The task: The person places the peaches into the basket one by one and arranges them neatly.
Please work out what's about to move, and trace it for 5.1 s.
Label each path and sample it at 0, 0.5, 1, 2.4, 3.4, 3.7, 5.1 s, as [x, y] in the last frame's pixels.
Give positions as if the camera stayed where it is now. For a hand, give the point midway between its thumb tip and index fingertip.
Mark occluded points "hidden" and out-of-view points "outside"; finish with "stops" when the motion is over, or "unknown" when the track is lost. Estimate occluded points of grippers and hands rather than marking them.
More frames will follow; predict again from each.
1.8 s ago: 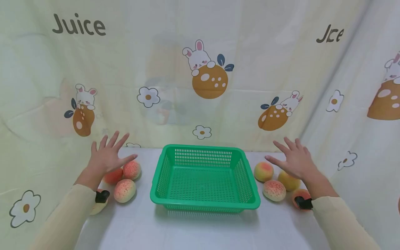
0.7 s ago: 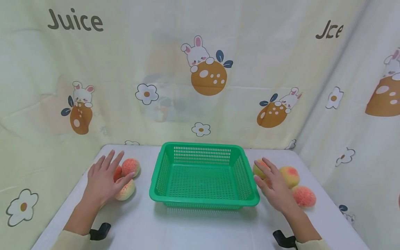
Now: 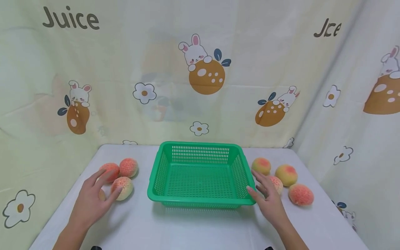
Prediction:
left hand: [127, 179] [111, 184] [104, 187] [104, 191] [103, 193] [102, 193] [102, 188]

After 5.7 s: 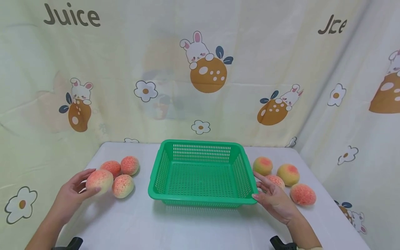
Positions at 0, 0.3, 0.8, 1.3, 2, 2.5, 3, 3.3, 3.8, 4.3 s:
pink and cream peach: [100, 182] [106, 174] [118, 166] [131, 161] [145, 153] [158, 148] [172, 145] [177, 143] [185, 143] [194, 143]
left hand: [109, 176] [115, 168] [127, 159] [139, 154] [153, 147] [166, 143] [180, 141] [184, 140] [192, 139] [201, 140]

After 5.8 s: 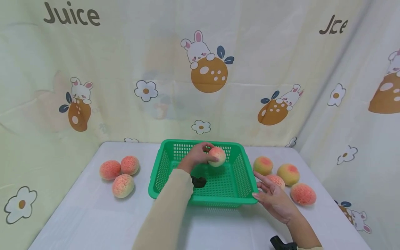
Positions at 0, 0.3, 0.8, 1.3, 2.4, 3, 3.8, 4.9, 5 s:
pink and cream peach: [216, 156] [220, 159] [225, 162] stops
left hand: [223, 153] [225, 155] [230, 159] [232, 160] [228, 156] [220, 149] [205, 165] [154, 187] [149, 187]

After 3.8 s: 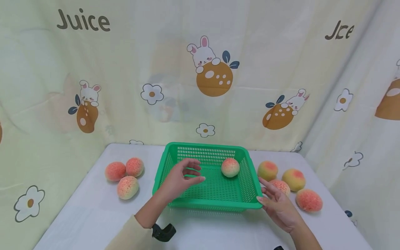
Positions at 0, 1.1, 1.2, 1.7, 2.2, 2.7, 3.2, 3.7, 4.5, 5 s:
left hand: [209, 169] [159, 189] [153, 188] [132, 189] [131, 185] [134, 186] [137, 182] [139, 181] stops

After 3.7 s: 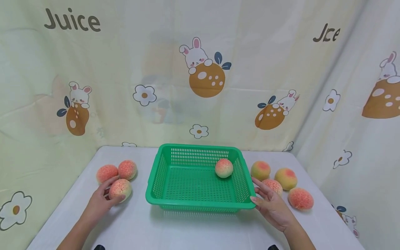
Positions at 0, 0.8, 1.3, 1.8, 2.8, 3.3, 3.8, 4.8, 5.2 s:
pink and cream peach: [121, 190] [120, 190] [123, 189] [125, 183] [135, 171] [143, 168] [152, 164] [170, 153] [178, 153]
left hand: [132, 184] [133, 185] [135, 184] [136, 178] [145, 166] [152, 163] [161, 159] [179, 148] [186, 148]

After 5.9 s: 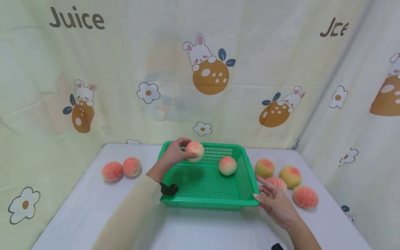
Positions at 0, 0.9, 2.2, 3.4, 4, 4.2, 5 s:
pink and cream peach: [194, 151] [199, 157] [201, 161] stops
left hand: [202, 148] [206, 153] [208, 159] [207, 160] [207, 160] [207, 160] [200, 155]

